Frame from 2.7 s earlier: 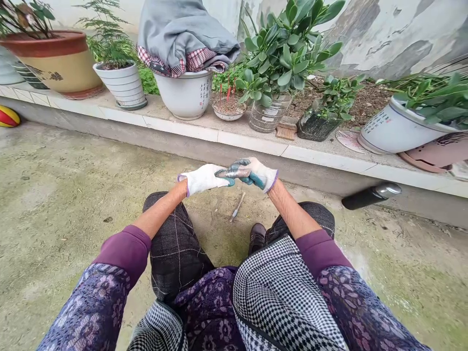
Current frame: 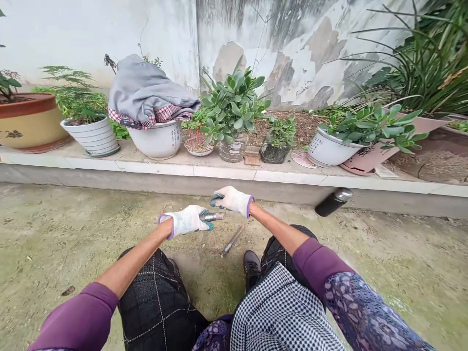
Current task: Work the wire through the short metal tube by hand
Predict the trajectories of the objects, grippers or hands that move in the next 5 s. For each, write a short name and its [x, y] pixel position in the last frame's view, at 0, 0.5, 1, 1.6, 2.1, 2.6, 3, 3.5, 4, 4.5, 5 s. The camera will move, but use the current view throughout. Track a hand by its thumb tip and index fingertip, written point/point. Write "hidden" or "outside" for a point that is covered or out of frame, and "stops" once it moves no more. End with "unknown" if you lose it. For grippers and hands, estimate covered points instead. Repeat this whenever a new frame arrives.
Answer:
thick wire-wrapped rod: [197, 217] [202, 202] [194, 205] [203, 208] [196, 212] [192, 203] [196, 214] [180, 204] [187, 189] [197, 205] [192, 194]
thin wire-wrapped rod: [232, 241] [236, 246] [232, 241] [229, 246] [234, 251] [229, 254] [226, 255] [212, 242] [196, 238] [217, 244] [215, 229]
left hand: [212, 229]/[207, 224] [206, 208]/[205, 207] [211, 207]/[208, 210] [204, 211]/[204, 210] [196, 213]/[199, 212] [198, 204]/[198, 202] [198, 215]/[201, 214] [189, 203]/[190, 203] [193, 190]/[195, 189] [199, 205]/[202, 204] [197, 194]/[198, 193]
right hand: [213, 206]/[211, 208] [203, 199]/[212, 202] [211, 202]/[209, 206] [217, 201]/[215, 203] [215, 206]/[213, 208] [206, 216]/[204, 220] [215, 205]/[213, 207] [203, 211]/[203, 214] [207, 200]/[206, 203] [215, 195]/[212, 197] [209, 207]/[207, 210]

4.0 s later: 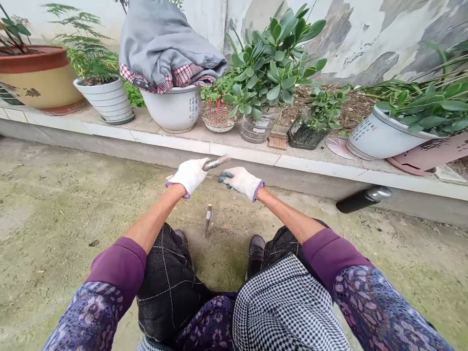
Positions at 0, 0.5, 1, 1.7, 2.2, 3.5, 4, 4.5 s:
thick wire-wrapped rod: [201, 168] [210, 186] [206, 174] [212, 186] [217, 172] [145, 173] [115, 179] [151, 174]
thin wire-wrapped rod: [208, 220] [230, 238] [230, 221] [226, 223] [207, 220] [298, 223] [271, 222] [248, 221]
left hand: [208, 170]/[209, 169] [213, 186]/[216, 185] [212, 174]/[212, 173] [216, 188]/[219, 188] [227, 179]/[226, 172] [135, 148]/[143, 156] [95, 158]/[111, 166] [139, 148]/[148, 158]
right hand: [221, 181]/[220, 185] [231, 177]/[228, 180] [224, 190]/[221, 193] [228, 181]/[226, 182] [229, 179]/[227, 176] [255, 185]/[262, 184] unknown

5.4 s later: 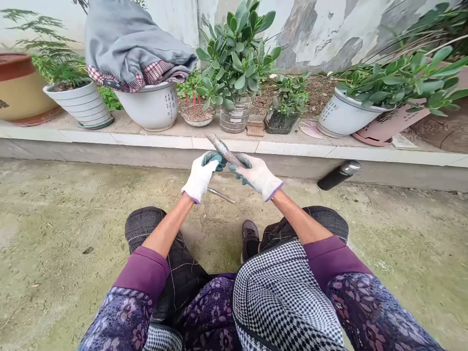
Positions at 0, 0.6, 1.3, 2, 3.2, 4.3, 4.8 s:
thick wire-wrapped rod: [233, 159] [233, 161] [247, 169] [241, 188] [242, 174] hidden [235, 170]
thin wire-wrapped rod: [220, 195] [220, 195] [220, 195] [220, 195] [211, 208] [207, 216] [206, 224]
left hand: [223, 159]/[223, 160] [221, 171]/[223, 173] [228, 179]/[229, 181] [225, 191]/[226, 192] [225, 185]/[226, 185] [224, 183]/[226, 183] [217, 180]/[222, 179]
right hand: [232, 167]/[230, 162] [235, 167]/[235, 170] [248, 174]/[248, 174] [240, 189]/[242, 188] [243, 179]/[243, 179] unknown

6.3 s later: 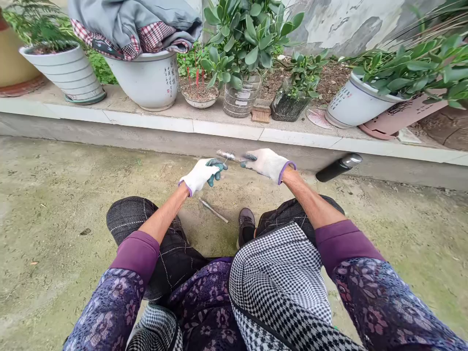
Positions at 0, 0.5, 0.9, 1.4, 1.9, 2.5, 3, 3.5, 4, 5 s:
thick wire-wrapped rod: [242, 160] [248, 145] [245, 147] [243, 149] [239, 173] [243, 158] [240, 171] [238, 162] [240, 169] [241, 162]
thin wire-wrapped rod: [214, 211] [210, 217] [211, 217] [206, 220] [207, 218] [202, 220] [202, 219] [197, 220] [196, 222] [193, 217]
left hand: [222, 171]/[226, 170] [221, 171]/[225, 171] [220, 175]/[223, 175] [220, 172]/[226, 171] [221, 176]/[224, 177] [221, 173]/[224, 172] [222, 176]/[226, 176] [222, 173]/[227, 174] [223, 175]/[227, 176] [220, 180]/[224, 181]
right hand: [242, 165]/[243, 165] [246, 154]/[246, 154] unknown

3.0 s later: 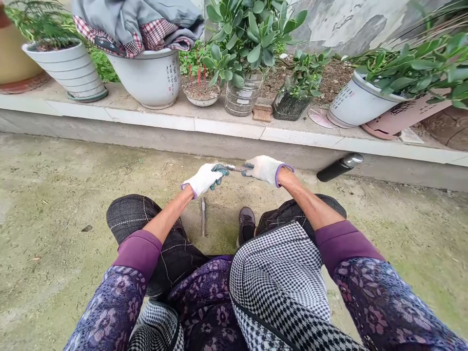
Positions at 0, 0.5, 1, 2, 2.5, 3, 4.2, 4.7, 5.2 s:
thick wire-wrapped rod: [242, 170] [240, 160] [241, 168] [243, 160] [243, 156] hidden hidden [242, 164] [241, 170]
thin wire-wrapped rod: [203, 216] [198, 218] [197, 219] [194, 214] [196, 214] [199, 213] [200, 207] [202, 205] [202, 204]
right hand: [242, 180]/[241, 181] [240, 167]/[242, 168] [243, 173]/[245, 172] unknown

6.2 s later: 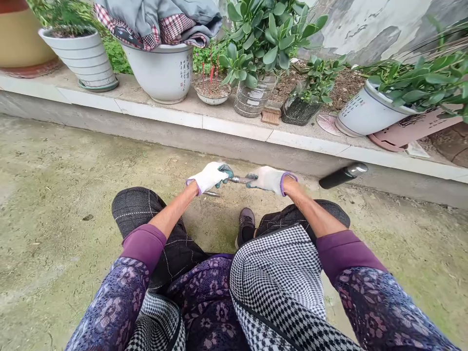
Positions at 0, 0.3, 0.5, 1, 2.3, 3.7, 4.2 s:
thick wire-wrapped rod: [245, 180] [249, 163] [248, 165] hidden [270, 140] [273, 151] [265, 177]
thin wire-wrapped rod: [209, 193] [213, 192] [210, 193] [214, 194] [238, 177] [238, 181] [236, 185]
left hand: [229, 175]/[232, 177] [231, 173]/[235, 174] [231, 169]/[234, 171] [241, 170]/[242, 172] [264, 148]/[263, 150] [257, 165]/[258, 166] [250, 170]/[254, 169]
right hand: [245, 182]/[248, 183] [249, 170]/[249, 170] [248, 174]/[246, 173] unknown

